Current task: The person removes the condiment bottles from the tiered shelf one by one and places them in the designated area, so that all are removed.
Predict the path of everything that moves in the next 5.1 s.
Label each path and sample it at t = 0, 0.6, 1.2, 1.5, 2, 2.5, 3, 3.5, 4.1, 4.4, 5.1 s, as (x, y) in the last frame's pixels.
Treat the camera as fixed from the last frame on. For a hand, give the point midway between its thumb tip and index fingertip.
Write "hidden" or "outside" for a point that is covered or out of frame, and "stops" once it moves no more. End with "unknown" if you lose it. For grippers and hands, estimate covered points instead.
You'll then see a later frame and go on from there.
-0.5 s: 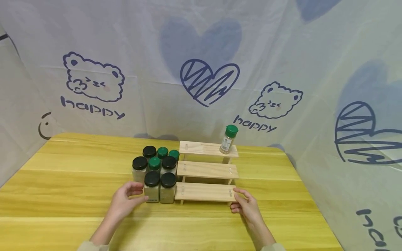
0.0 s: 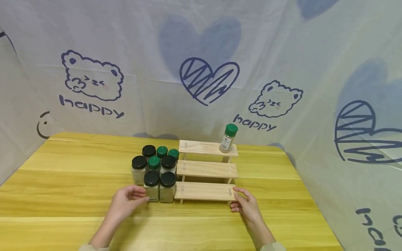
left hand: (149, 191) (162, 192) (177, 193) (184, 190) (195, 183) (203, 170) (211, 156) (215, 150) (219, 145) (221, 141) (227, 133)

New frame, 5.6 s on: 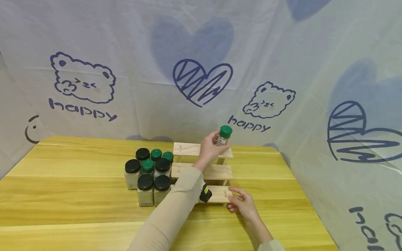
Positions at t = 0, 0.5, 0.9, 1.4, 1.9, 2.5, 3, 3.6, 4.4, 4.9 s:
green-capped spice bottle: (223, 139) (223, 139) (223, 140) (219, 143) (215, 147) (211, 153) (205, 160) (196, 170) (184, 183) (173, 189)
left hand: (223, 137) (221, 138) (221, 139) (219, 142) (215, 145) (211, 150) (206, 157) (197, 167) (185, 180) (175, 186)

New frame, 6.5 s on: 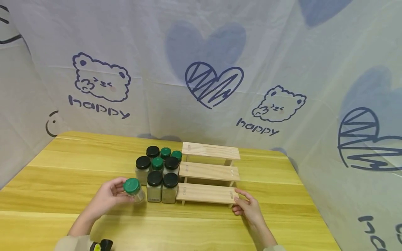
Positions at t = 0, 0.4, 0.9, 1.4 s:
left hand: (137, 189) (140, 185) (142, 184) (141, 180)

